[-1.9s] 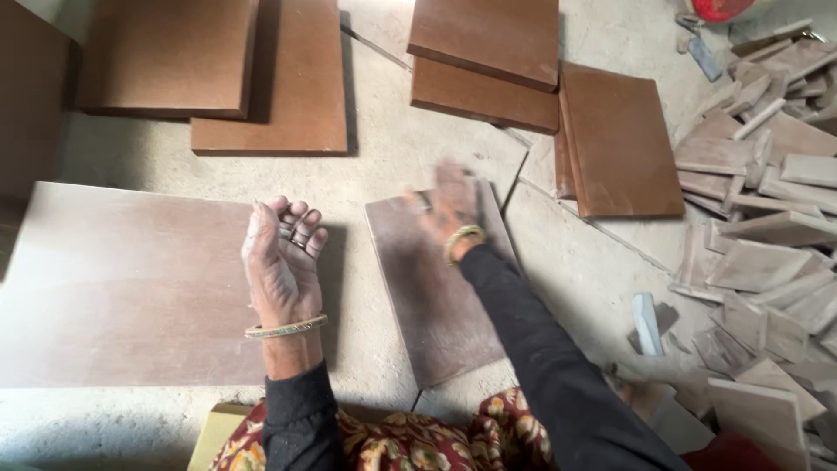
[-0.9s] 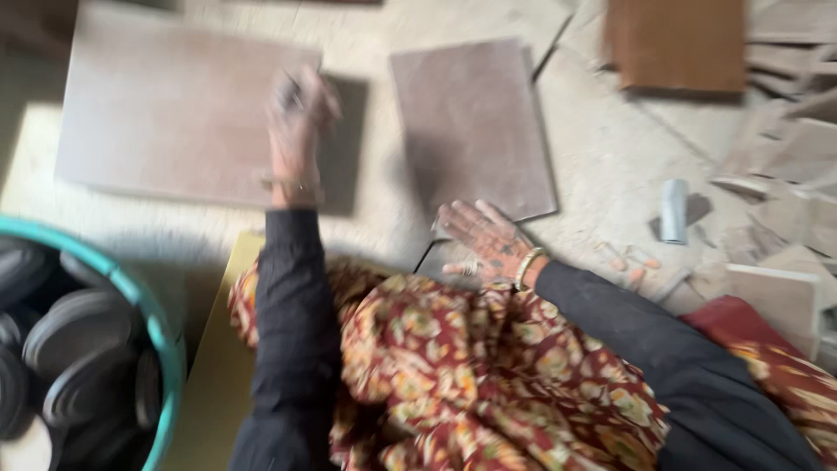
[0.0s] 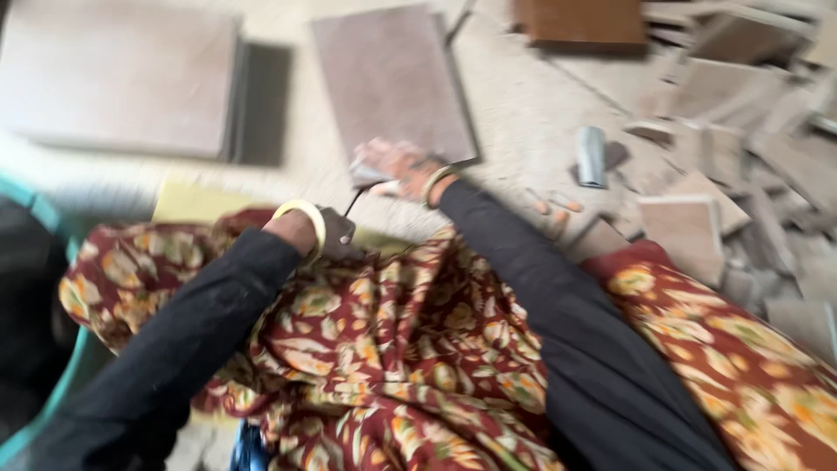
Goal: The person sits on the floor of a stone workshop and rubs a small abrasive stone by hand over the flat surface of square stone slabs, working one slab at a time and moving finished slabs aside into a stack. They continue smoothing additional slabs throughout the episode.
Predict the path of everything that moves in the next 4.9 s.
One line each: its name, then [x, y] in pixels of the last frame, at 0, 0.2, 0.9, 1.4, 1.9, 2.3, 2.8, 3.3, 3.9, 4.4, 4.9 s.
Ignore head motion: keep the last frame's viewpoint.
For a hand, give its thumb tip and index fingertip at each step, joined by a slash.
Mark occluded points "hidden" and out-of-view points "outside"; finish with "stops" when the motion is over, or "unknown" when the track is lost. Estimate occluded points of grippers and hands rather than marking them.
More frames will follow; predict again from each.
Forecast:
dusty pinkish-brown stone slab: [392, 89] [392, 89] [392, 89] [392, 89] [392, 89] [392, 89] [392, 89] [393, 95] [383, 67] [389, 99] [392, 92]
small pale blue-grey abrasive stone: [373, 171] [389, 161] [402, 163] [393, 156] [397, 167] [392, 163] [399, 159] [356, 54] stops
left hand: [361, 259]/[346, 244] [350, 317]/[339, 303] [260, 217]/[262, 191] [269, 269]/[272, 241] [267, 302]/[266, 283] [309, 304]/[305, 292] [375, 206]/[337, 149] [382, 210]/[351, 156] [334, 156]/[313, 121] [305, 106]/[288, 85] [312, 116]/[303, 104]
right hand: [351, 199]/[334, 151] [364, 188]/[357, 143] [458, 118]/[458, 91] [397, 174]/[377, 157] [454, 142]/[452, 131] [406, 163]/[386, 150] [415, 203]/[401, 179] [428, 67]/[443, 57] [418, 15]/outside [474, 103]/[491, 96] [401, 119]/[410, 96]

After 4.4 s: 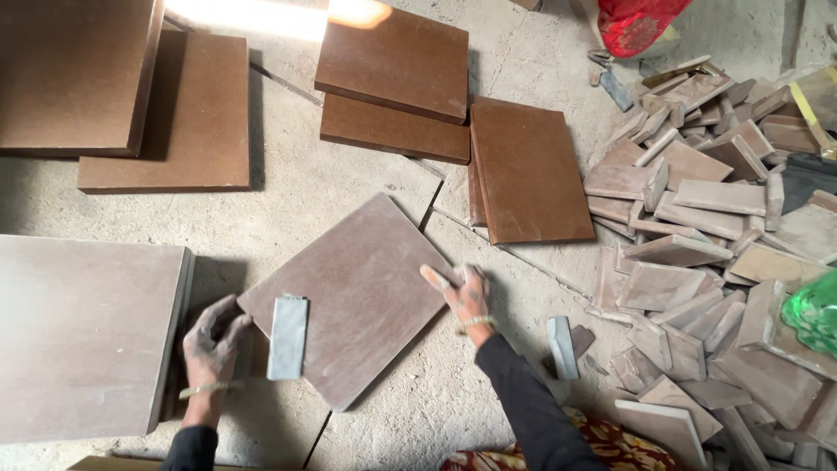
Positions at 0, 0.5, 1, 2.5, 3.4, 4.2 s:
small pale blue-grey abrasive stone: [288, 338] [288, 338] [298, 354] [313, 375] [350, 349] [344, 357]
left hand: [252, 308]/[233, 284] [261, 322]/[250, 303] [315, 374]/[293, 359] [252, 345]/[240, 327] [267, 299]/[244, 267] [216, 346]/[214, 324]
right hand: [437, 277]/[452, 267] [363, 313]/[371, 282] [294, 368]/[302, 327] [313, 404]/[304, 364] [378, 298]/[380, 260] [347, 359]/[352, 315]

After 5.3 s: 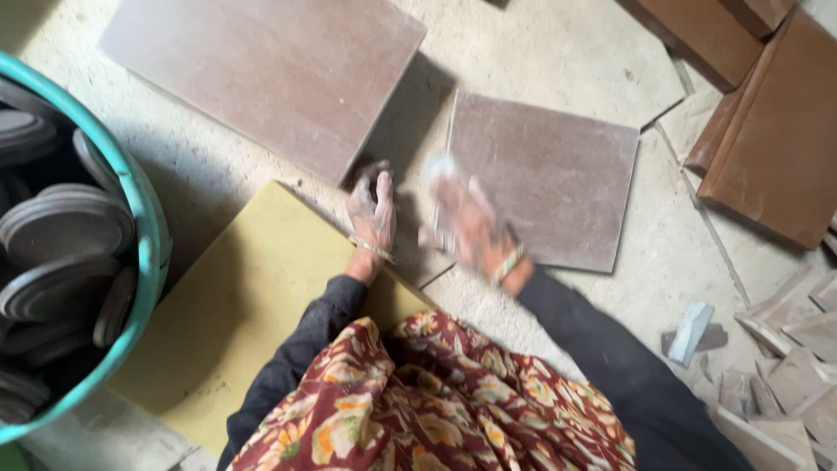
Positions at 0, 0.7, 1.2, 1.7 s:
small pale blue-grey abrasive stone: [447, 187] [466, 108] [455, 113] [450, 111]
left hand: [385, 168]/[385, 160] [437, 203]/[427, 193] [433, 205]/[426, 198] [429, 200]/[424, 186]
right hand: [428, 219]/[437, 168] [435, 145]/[458, 86] [430, 146]/[448, 97] [451, 140]/[456, 88]

